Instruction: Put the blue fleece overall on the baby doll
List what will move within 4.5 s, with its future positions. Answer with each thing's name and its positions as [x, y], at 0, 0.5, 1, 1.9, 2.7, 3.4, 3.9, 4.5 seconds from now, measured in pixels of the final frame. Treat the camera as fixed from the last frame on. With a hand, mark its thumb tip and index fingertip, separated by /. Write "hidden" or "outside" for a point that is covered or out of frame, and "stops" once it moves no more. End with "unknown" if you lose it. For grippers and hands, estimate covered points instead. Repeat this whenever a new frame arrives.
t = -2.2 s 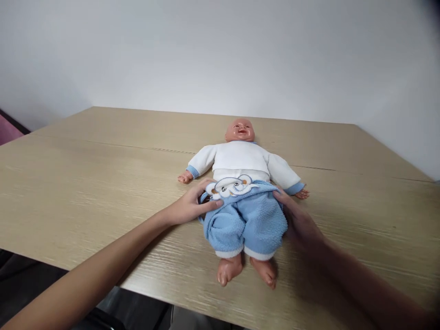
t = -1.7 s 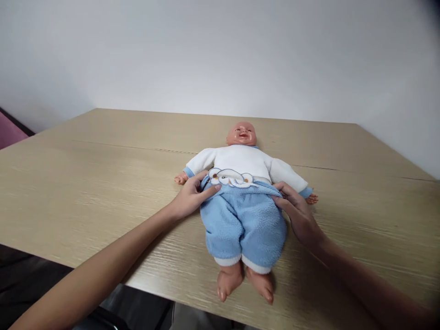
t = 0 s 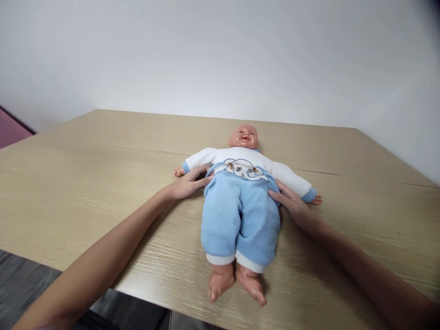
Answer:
left hand: [218, 177]/[209, 181] [221, 169]/[215, 176] [217, 176]/[213, 176] [216, 166]/[217, 169] [218, 180]/[218, 180] [213, 167]/[213, 170] [216, 163]/[212, 170] [216, 163]/[212, 169]
right hand: [267, 186]/[261, 184] [270, 182]/[272, 184] [270, 182]/[269, 188] [279, 187]/[276, 181] [268, 189]/[262, 179] [275, 182]/[268, 178] [278, 180]/[280, 186] [271, 176]/[272, 184]

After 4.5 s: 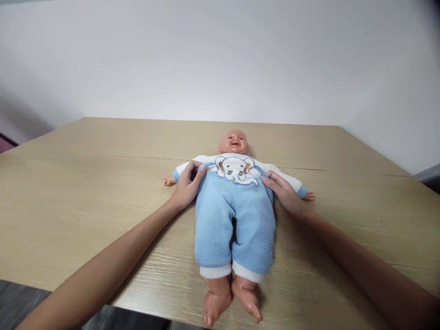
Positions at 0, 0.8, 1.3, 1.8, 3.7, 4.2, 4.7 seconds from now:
left hand: [207, 166]/[204, 172] [201, 168]/[200, 169] [202, 172]/[201, 171] [193, 179]/[196, 175] unknown
right hand: [260, 176]/[263, 183] [194, 162]/[188, 160] [192, 164]/[190, 159] [212, 156]/[202, 152] [222, 155]/[227, 158] [225, 153]/[229, 156] [229, 149]/[233, 154]

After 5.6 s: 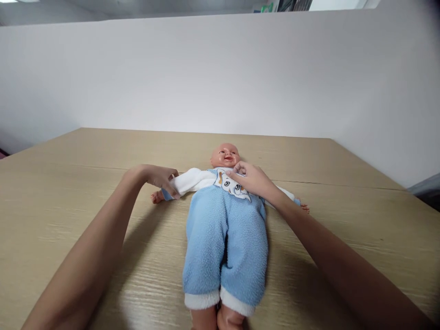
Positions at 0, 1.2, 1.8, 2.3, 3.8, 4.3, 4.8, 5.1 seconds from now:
blue fleece overall: [226, 227] [226, 232] [225, 232] [223, 232] [222, 233] stops
left hand: [176, 194]/[178, 181] [268, 186]/[262, 183] [266, 176]/[255, 178] [256, 180]/[247, 184] [245, 171]/[244, 168] [240, 175]/[243, 169] [245, 174]/[245, 171] [247, 174]/[245, 171]
right hand: [225, 172]/[235, 176] [282, 182]/[290, 170] [259, 190]/[254, 190] [269, 188]/[267, 190] unknown

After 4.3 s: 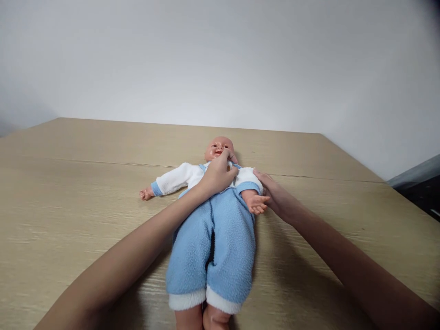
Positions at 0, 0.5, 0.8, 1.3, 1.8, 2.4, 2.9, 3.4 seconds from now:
left hand: [232, 169]/[235, 163] [238, 169]/[237, 165] [239, 168]/[237, 165] [239, 169]/[237, 164] [244, 166]/[235, 166] [259, 197]/[247, 195] [254, 178]/[250, 177] [256, 196]/[262, 178]
right hand: [252, 171]/[246, 176] [251, 199]/[253, 175] [267, 202]/[260, 178] [270, 202]/[267, 183] [266, 199]/[262, 189] [256, 198]/[257, 199] [267, 200]/[270, 187] [267, 199]/[274, 180]

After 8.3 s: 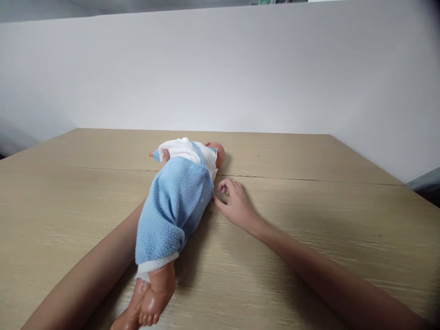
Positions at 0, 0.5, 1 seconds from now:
blue fleece overall: [175, 202] [191, 220] [198, 220]
right hand: [217, 196]/[219, 193] [215, 181]/[220, 182] [233, 169]/[232, 178]

